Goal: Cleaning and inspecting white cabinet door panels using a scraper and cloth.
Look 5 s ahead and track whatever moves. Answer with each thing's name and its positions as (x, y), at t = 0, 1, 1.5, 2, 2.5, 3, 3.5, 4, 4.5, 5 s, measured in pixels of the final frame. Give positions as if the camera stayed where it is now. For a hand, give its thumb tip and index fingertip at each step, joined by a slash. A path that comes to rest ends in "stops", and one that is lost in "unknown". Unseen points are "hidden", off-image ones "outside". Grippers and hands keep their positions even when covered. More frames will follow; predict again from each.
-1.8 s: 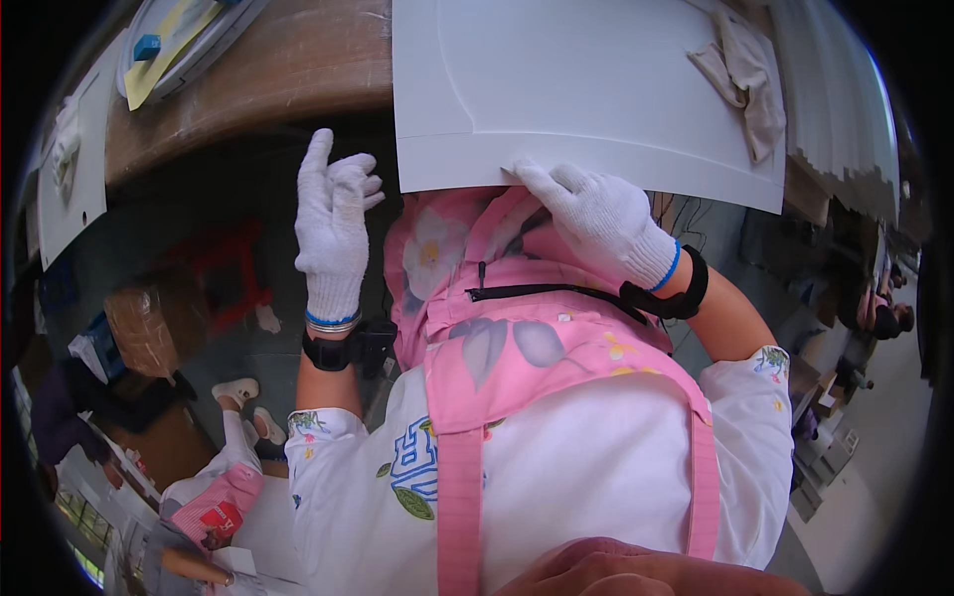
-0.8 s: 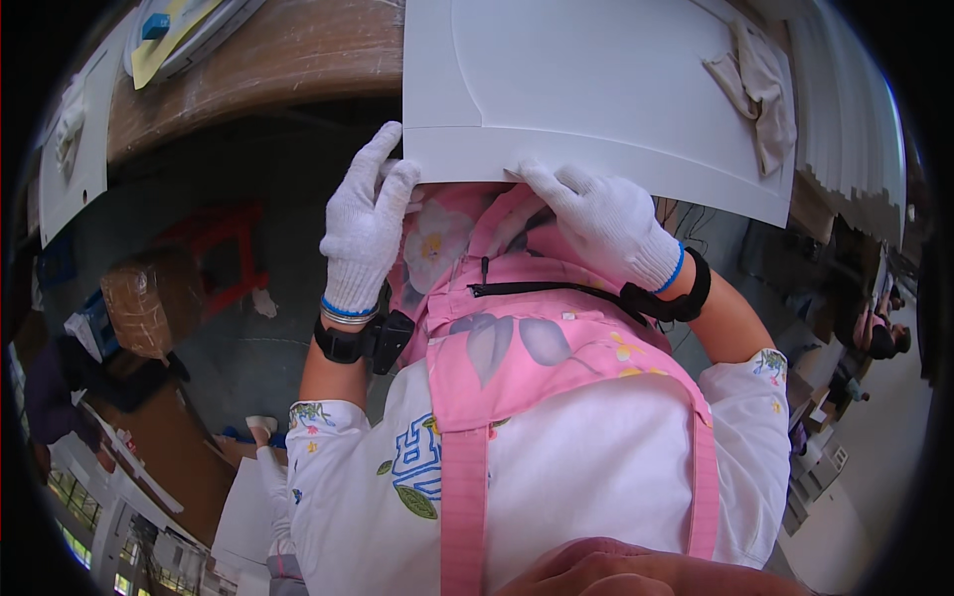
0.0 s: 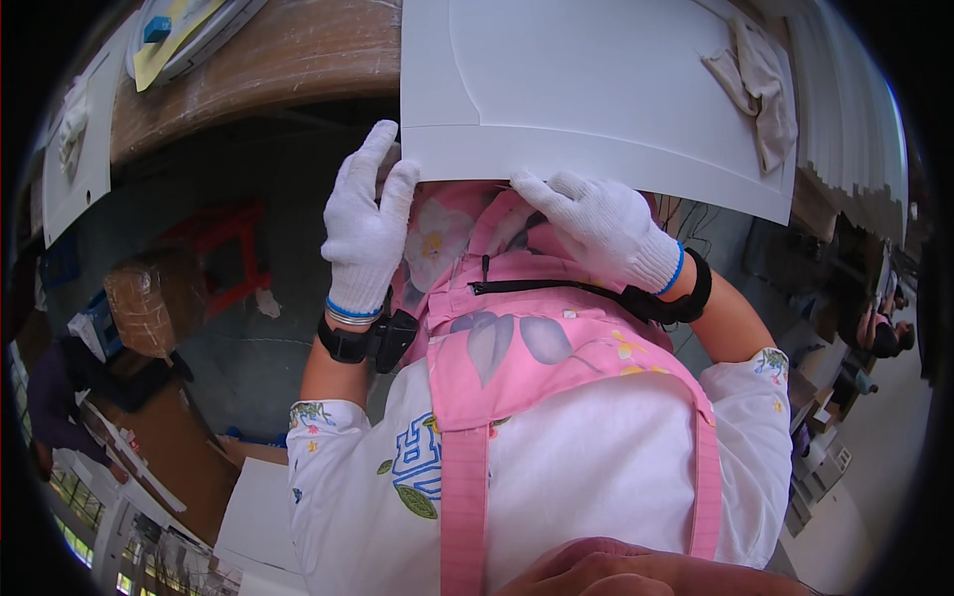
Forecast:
white cabinet door panel: (596, 67) (598, 68) (619, 82) (631, 93) (598, 74) (607, 66) (605, 73) stops
small metal scraper blade: (511, 185) (510, 164) (716, 174) (719, 172) (773, 116) (683, 60) (755, 60) (755, 64) (756, 64) (770, 68)
beige cleaning cloth: (756, 89) (756, 89) (756, 89) (756, 89) (752, 90) (647, 128) (629, 144) stops
left hand: (413, 164)/(384, 123) (412, 168)/(377, 134) (534, 236)/(560, 201) (490, 197)/(519, 148) (392, 106)/(338, 73) (419, 103)/(347, 61) (383, 82)/(337, 19) (395, 61)/(370, 2) unknown
right hand: (560, 219)/(521, 172) (551, 217)/(517, 166) (720, 206)/(728, 175) (723, 201)/(731, 169) (782, 140)/(776, 138) (719, 75)/(706, 68) (750, 80)/(749, 66) (755, 79)/(756, 66) (760, 78)/(758, 67) (772, 79)/(771, 72)

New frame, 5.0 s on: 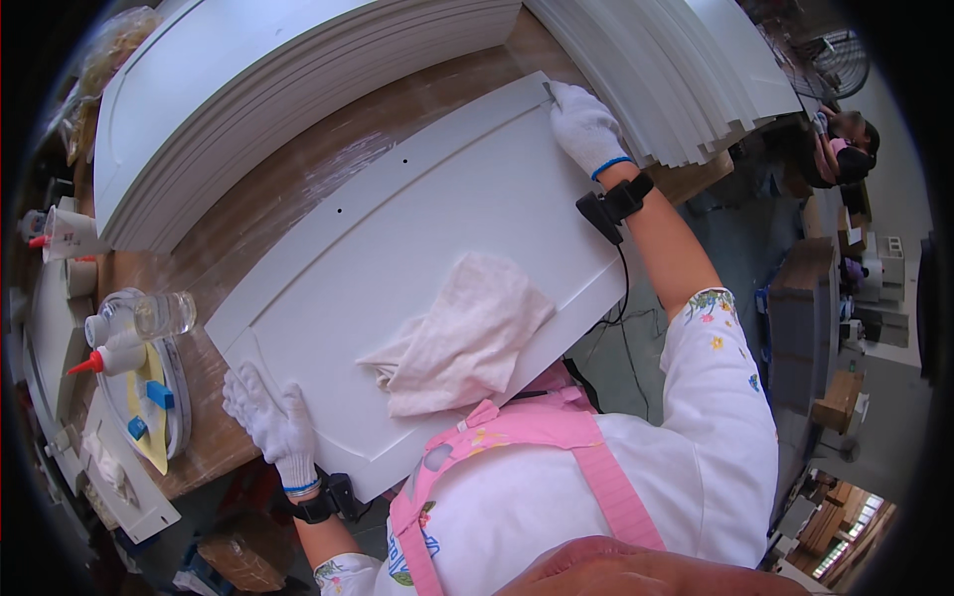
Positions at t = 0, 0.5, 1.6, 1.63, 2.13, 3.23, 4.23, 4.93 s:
white cabinet door panel: (420, 264) (418, 268) (419, 267) (418, 267) (419, 265) (406, 289) (429, 309) (411, 334)
small metal scraper blade: (549, 92) (494, 99) (541, 68) (548, 70) (534, 75) (389, 132) hidden (239, 288)
left hand: (288, 388)/(241, 364) (287, 391)/(242, 367) (284, 393)/(241, 367) (284, 393)/(241, 367) (281, 396)/(240, 368) (296, 401)/(251, 380) (363, 429)/(362, 414) (359, 440)/(365, 409)
right hand: (557, 104)/(553, 92) (517, 102)/(511, 93) (538, 81)/(532, 68) (542, 80)/(537, 68) (543, 87)/(534, 78) (413, 150)/(400, 132) (298, 286)/(291, 271) (278, 294)/(262, 266)

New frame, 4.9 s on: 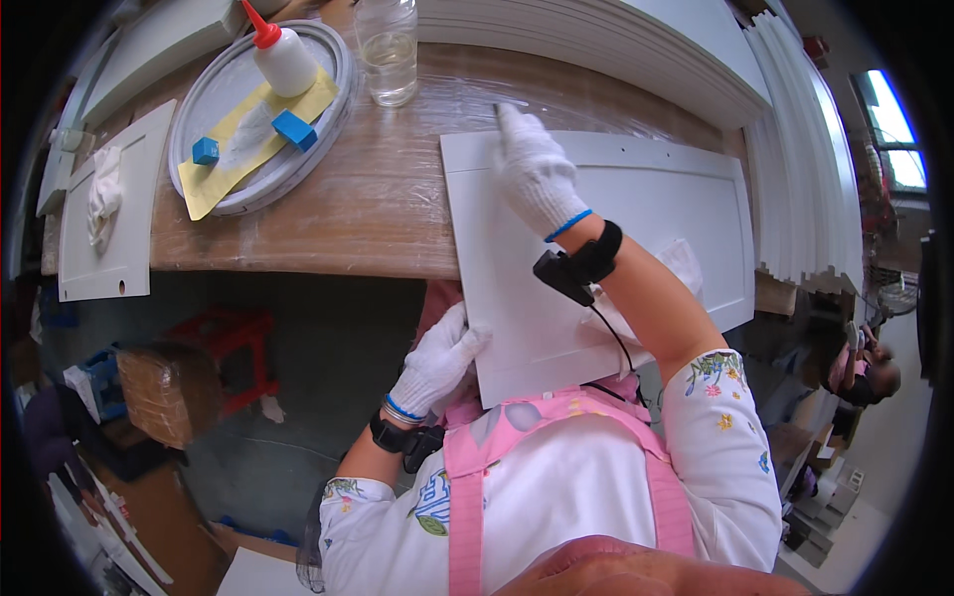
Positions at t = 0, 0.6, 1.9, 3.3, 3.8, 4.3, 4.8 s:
white cabinet door panel: (611, 261) (608, 227) (587, 255) (538, 250) (546, 233) (532, 234) (513, 246)
small metal scraper blade: (498, 115) (548, 122) (427, 123) (514, 79) stops
beige cleaning cloth: (671, 276) (671, 276) (671, 276) (658, 195) (628, 252) (729, 314) (744, 318)
left hand: (490, 323)/(490, 304) (494, 324)/(497, 302) (482, 329)/(474, 307) (450, 318)/(444, 308) (454, 313)/(453, 300) (415, 329)/(416, 317) (364, 326)/(361, 317)
right hand: (504, 152)/(504, 122) (539, 137)/(541, 124) (448, 143)/(448, 128) (627, 208)/(619, 180) (592, 266)/(569, 236) (704, 318)/(689, 294) (720, 339)/(711, 317)

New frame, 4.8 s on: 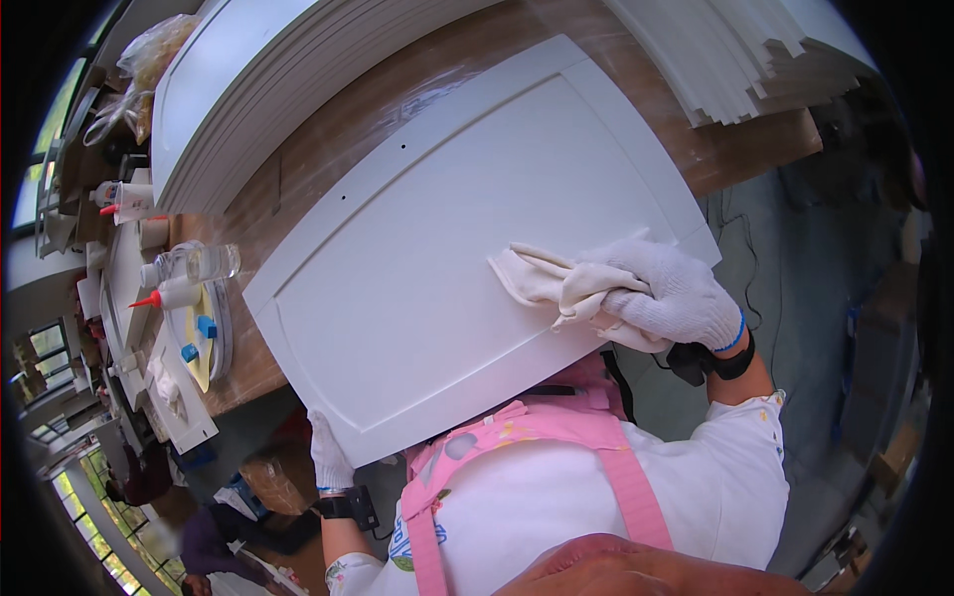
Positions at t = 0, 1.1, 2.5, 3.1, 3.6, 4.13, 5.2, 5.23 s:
beige cleaning cloth: (578, 286) (588, 173) (648, 187) (647, 188) (643, 182) (641, 191) (528, 128) (525, 131)
clear plastic bottle with white cap: (195, 265) (197, 252) (396, 120) (355, 150) (304, 166) (219, 196) (204, 221) (204, 221)
left hand: (309, 412)/(325, 398) (207, 232)/(178, 245) (399, 113)/(414, 66) (359, 144)/(371, 97) (297, 196)/(281, 146) (235, 178)/(201, 183) (306, 336)/(274, 310) (306, 337)/(274, 311)
right hand: (616, 303)/(588, 275) (601, 202)/(583, 163) (632, 232)/(616, 191) (635, 219)/(617, 188) (638, 212)/(625, 188) (628, 195)/(630, 181) (502, 95)/(511, 86) (488, 104)/(498, 96)

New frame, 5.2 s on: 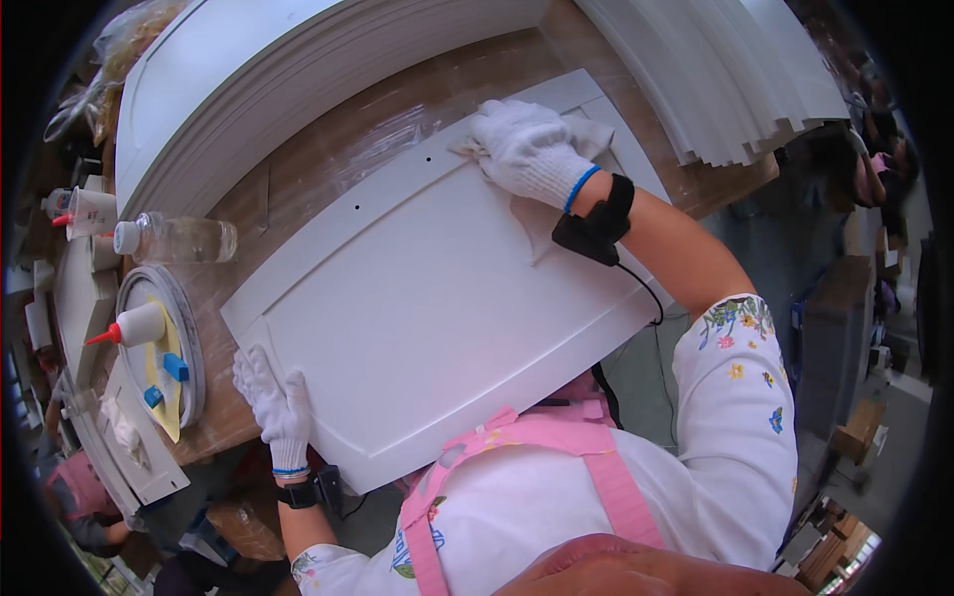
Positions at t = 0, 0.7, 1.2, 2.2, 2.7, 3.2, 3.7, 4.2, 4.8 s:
white cabinet door panel: (444, 276) (448, 282) (451, 287) (461, 283) (452, 285) (458, 290) (478, 280) (481, 267) (482, 260)
beige cleaning cloth: (540, 161) (572, 148) (528, 162) (611, 110) (496, 133) (483, 134) (421, 185) (405, 210) (348, 257)
right hand: (506, 131)/(513, 124) (521, 122)/(523, 113) (469, 149)/(470, 138) (542, 119)/(546, 110) (436, 160)/(436, 134) (398, 164)/(402, 148) (326, 209)/(340, 193) (321, 245)/(325, 225) (275, 305)/(278, 292)

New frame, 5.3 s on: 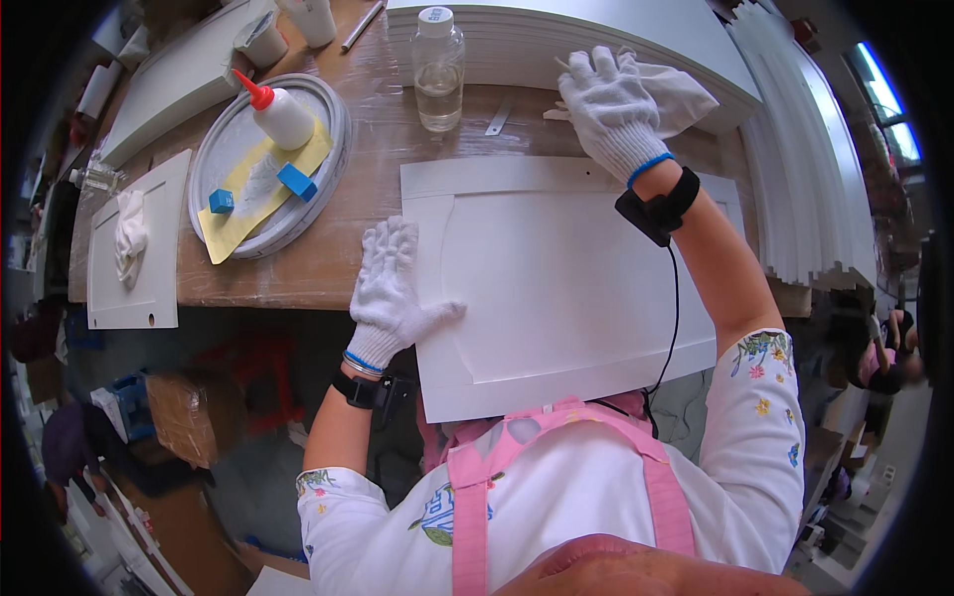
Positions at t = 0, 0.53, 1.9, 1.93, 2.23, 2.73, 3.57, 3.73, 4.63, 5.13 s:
white cabinet door panel: (574, 283) (581, 277) (632, 267) (633, 267) (650, 285) (708, 347) (657, 368) (660, 369) (652, 369) (651, 368)
small metal scraper blade: (499, 118) hidden (728, 287) (729, 287) (738, 301) (770, 347) (722, 280) (716, 281) (707, 281) (700, 280)
beige cleaning cloth: (656, 98) (627, 125) stops
left hand: (447, 301)/(400, 220) (436, 304)/(405, 224) (509, 329)/(516, 301) (510, 326)/(515, 298) (508, 339)/(526, 317) (535, 397)/(578, 373) (509, 454)/(528, 431) (523, 455)/(527, 431) (517, 454)/(539, 436) (516, 455)/(538, 438)
right hand: (550, 100)/(559, 79) (479, 104)/(482, 105) (729, 300)/(722, 291) (730, 301)/(723, 292) (740, 318)/(733, 307) (775, 364)/(763, 355) (738, 286)/(730, 280) (732, 285)/(727, 282) (721, 281)/(717, 283) (716, 280)/(713, 282)

